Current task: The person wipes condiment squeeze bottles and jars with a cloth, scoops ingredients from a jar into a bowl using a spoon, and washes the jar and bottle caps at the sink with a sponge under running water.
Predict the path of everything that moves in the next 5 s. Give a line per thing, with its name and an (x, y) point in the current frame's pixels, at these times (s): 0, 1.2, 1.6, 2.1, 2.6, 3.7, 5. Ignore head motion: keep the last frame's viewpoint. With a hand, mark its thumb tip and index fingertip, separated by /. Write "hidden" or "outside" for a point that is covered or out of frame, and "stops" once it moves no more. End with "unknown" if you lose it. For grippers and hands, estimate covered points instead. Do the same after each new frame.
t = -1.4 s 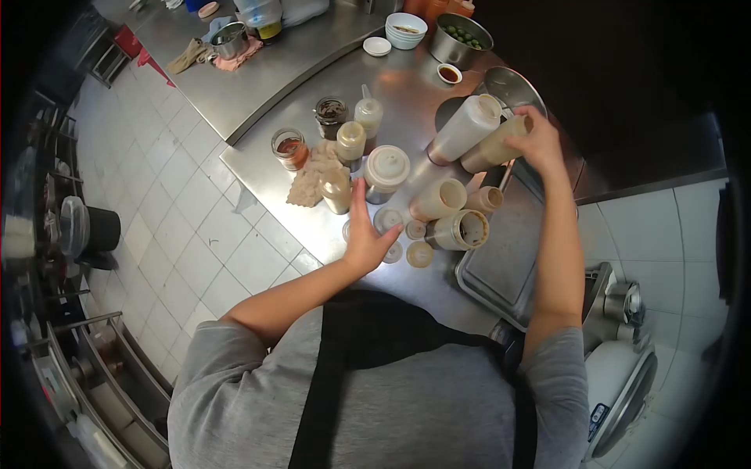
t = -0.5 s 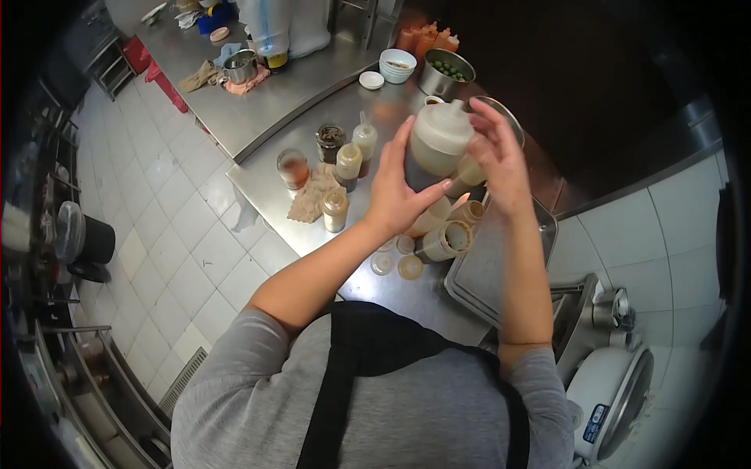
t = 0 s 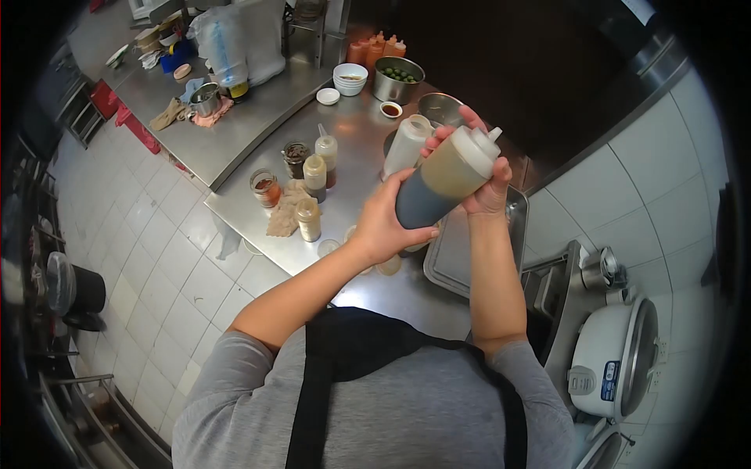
large squeeze bottle of dark sauce: (446, 178) (175, 240) (92, 219) (71, 211) (68, 177) (80, 115) (83, 110)
beige cloth: (168, 115) (168, 115) (168, 115) (168, 115) (147, 94) (86, 126) (89, 129)
left hand: (433, 233)/(413, 171) (193, 268)/(181, 227) (93, 231)/(106, 217) (75, 214)/(77, 216) (69, 183)/(76, 175) (77, 129)/(81, 115) (75, 114)/(86, 100)
right hand: (510, 161)/(460, 110) (202, 219)/(201, 217) (145, 140)/(143, 134) (185, 98)/(189, 93) (147, 89)/(152, 89) (81, 133)/(86, 115) (81, 138)/(88, 117)

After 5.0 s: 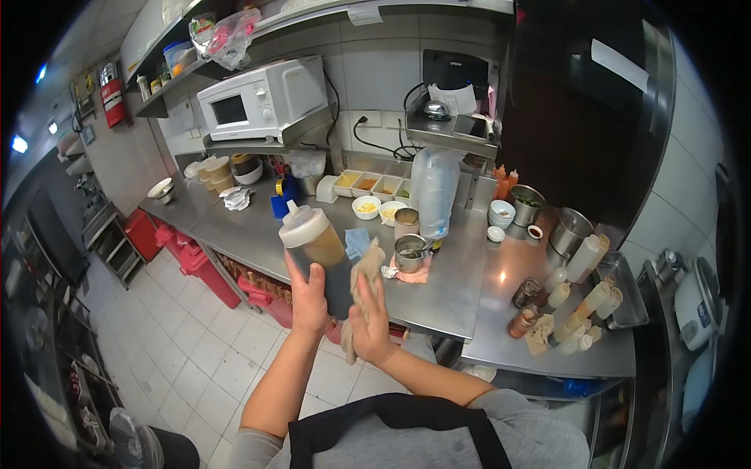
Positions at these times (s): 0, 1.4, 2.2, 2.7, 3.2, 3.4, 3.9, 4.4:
large squeeze bottle of dark sauce: (320, 258) (521, 281) (530, 273) (501, 268) (471, 256) (466, 262) (465, 290) (453, 358)
beige cloth: (365, 293) (522, 301) (501, 312) (470, 339) (453, 328) (479, 313) (437, 355) (484, 371)
left hand: (315, 263)/(299, 239) (512, 273)/(495, 251) (537, 290)/(504, 244) (501, 263)/(488, 221) (474, 272)/(457, 241) (477, 289)/(453, 243) (473, 316)/(453, 262) (416, 382)/(460, 368)
right hand: (351, 307)/(360, 273) (528, 326)/(540, 287) (522, 260)/(503, 261) (514, 285)/(493, 274) (472, 287)/(489, 252) (489, 232)/(470, 225) (464, 291)/(446, 289) (479, 356)/(461, 328)

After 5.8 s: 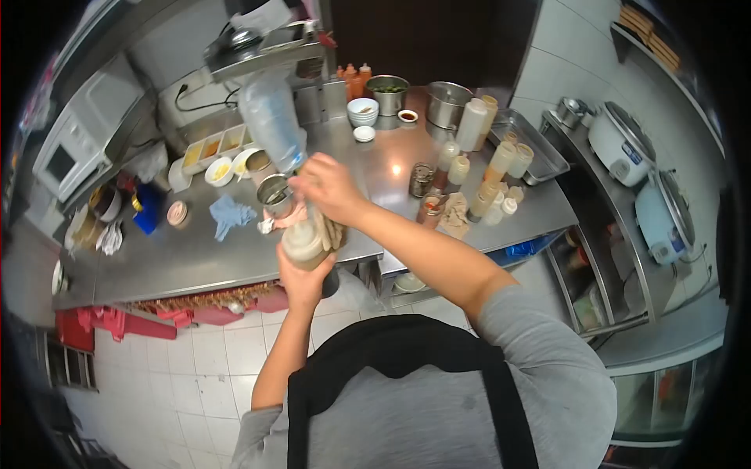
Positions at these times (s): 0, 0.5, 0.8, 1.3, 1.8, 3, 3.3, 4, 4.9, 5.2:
large squeeze bottle of dark sauce: (309, 252) (459, 100) (538, 80) (510, 121) stops
small pale squeeze bottle: (456, 174) (456, 174) (456, 174) (456, 174) (458, 169) (542, 188) (579, 196) (511, 151) (485, 162) (485, 162)
pale bottle cap: hidden hidden (476, 149) (476, 149) (467, 157) (566, 175) (590, 181) (540, 129) hidden hidden
left hand: (333, 255)/(297, 230) (475, 130)/(426, 69) (492, 117)/(482, 90) (430, 153)/(421, 147) (473, 173)/(458, 155) (544, 204)/(540, 183) (582, 216)/(581, 199) (522, 158)/(507, 147) (521, 201)/(508, 183) (492, 194)/(473, 183)
right hand: (292, 193)/(298, 174) (462, 122)/(453, 81) (537, 77)/(542, 62) (504, 119)/(515, 111) (502, 130)/(497, 123) (550, 178)/(562, 180) (587, 189)/(587, 177) (542, 136)/(533, 129) (518, 191)/(510, 174) (489, 181)/(489, 169)

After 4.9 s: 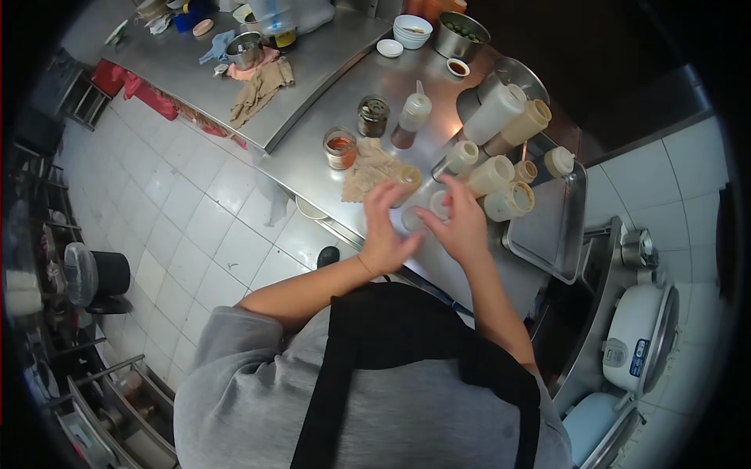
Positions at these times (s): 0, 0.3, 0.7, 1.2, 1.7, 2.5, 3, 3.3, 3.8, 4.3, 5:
small amber squeeze bottle: (405, 182) (408, 173) (429, 196) (421, 191) (435, 171) stops
small squeeze bottle of red sauce: (411, 120) (411, 120) (411, 120) (411, 120) (411, 120) (447, 145) (377, 74) (316, 72) (211, 110) (233, 271) (138, 287)
amber bottle cap: (410, 176) (418, 162) (451, 175) (443, 191) (457, 255) hidden hidden hidden hidden hidden hidden
clear nozzle cap: (419, 101) (419, 101) (419, 101) (419, 101) (419, 101) (405, 73) (395, 53) (319, 45) (203, 85) (174, 274) (107, 281)
left hand: (420, 229)/(400, 182) (412, 191)/(399, 158) (414, 228)/(432, 190) (401, 218)/(434, 189) (419, 177)/(424, 137) (435, 154)/(441, 116) (326, 86)/(319, 66) (271, 124)/(265, 89) (188, 167)/(155, 151) (265, 357)/(257, 311) (154, 334)/(118, 334)
right hand: (422, 211)/(440, 185) (394, 162)/(417, 153) (417, 172)/(441, 168) (459, 202)/(439, 174) (448, 264)/(465, 247) (445, 100)/(467, 86) (406, 23)/(399, 27) (300, 9)/(298, 8) (156, 117)/(161, 91) (129, 361)/(114, 325) (89, 349)/(52, 303)

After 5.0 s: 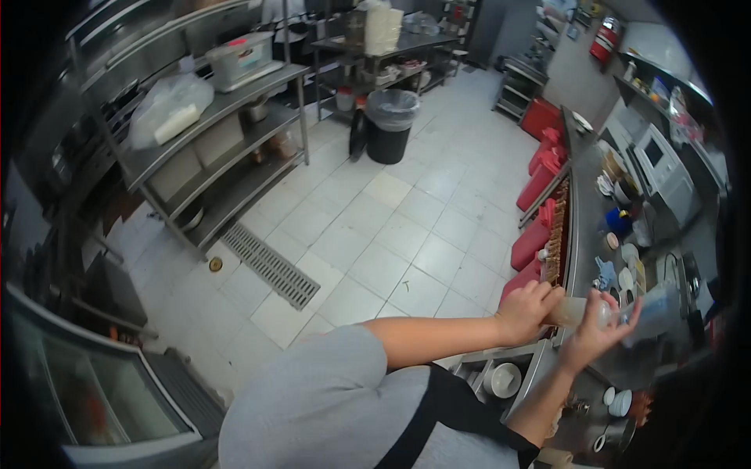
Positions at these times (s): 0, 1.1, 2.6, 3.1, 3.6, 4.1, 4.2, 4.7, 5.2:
small squeeze bottle of red sauce: (571, 312) (497, 295) (575, 442) (575, 442) (575, 442) (575, 442) (575, 442) (575, 442) hidden
clear nozzle cap: (603, 312) (494, 369) hidden outside outside hidden hidden hidden hidden
glass jar of red chili: hidden hidden (560, 397) (588, 384) (590, 383) (590, 383) (590, 383) (590, 383) hidden
brown paper napkin: (545, 418) (545, 418) (545, 418) (533, 409) (543, 418) (569, 382) (570, 378) (570, 378) hidden
glass jar of dark condiment: (578, 407) (578, 407) (578, 407) (578, 407) (578, 407) (576, 408) (576, 408) (585, 325) (531, 190)
left hand: (544, 320)/(559, 292) (465, 313)/(486, 295) (569, 404)/(593, 389) (595, 387)/(614, 373) (560, 408)/(558, 413) (581, 379)/(596, 371) (577, 373)/(598, 363) (569, 313)/(587, 289) (531, 198)/(529, 182)
right hand: (597, 298)/(634, 295) (510, 370)/(511, 360) (559, 419)/(579, 418) (549, 410)/(550, 407) (566, 420)/(562, 417) (577, 394)/(588, 413) (578, 396)/(588, 413) (579, 317)/(599, 315) (536, 186)/(543, 176)

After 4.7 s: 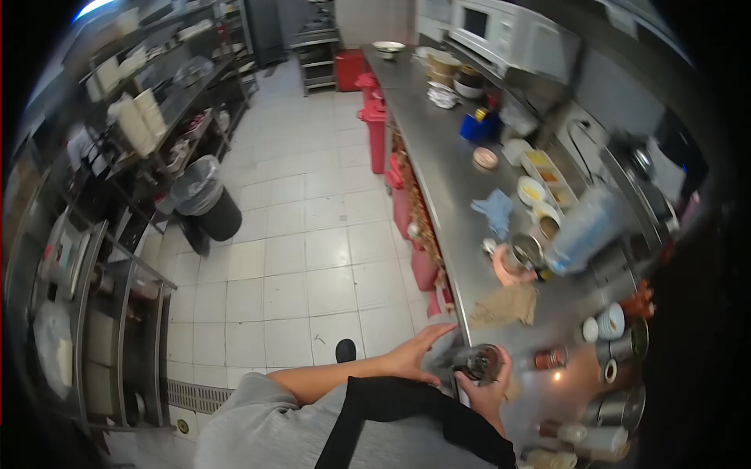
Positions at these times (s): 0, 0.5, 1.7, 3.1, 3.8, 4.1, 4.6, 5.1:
glass jar of dark condiment: (480, 365) (310, 220) (268, 81) (248, 65) (246, 74) (259, 76) (253, 94) (268, 118)
metal spoon: hidden (314, 220) (267, 69) (249, 53) (247, 58) (257, 57) (251, 75) (254, 95)
left hand: (437, 382)/(454, 326) (316, 238)/(308, 212) (271, 85)/(270, 78) (254, 65)/(245, 64) (250, 71)/(241, 76) (265, 71)/(254, 78) (255, 90)/(251, 95) (263, 113)/(266, 122)
right hand: (459, 375)/(495, 346) (308, 224)/(311, 199) (271, 69)/(269, 67) (251, 52)/(250, 51) (247, 58)/(246, 57) (256, 58)/(255, 56) (248, 77)/(248, 73) (245, 93)/(244, 94)

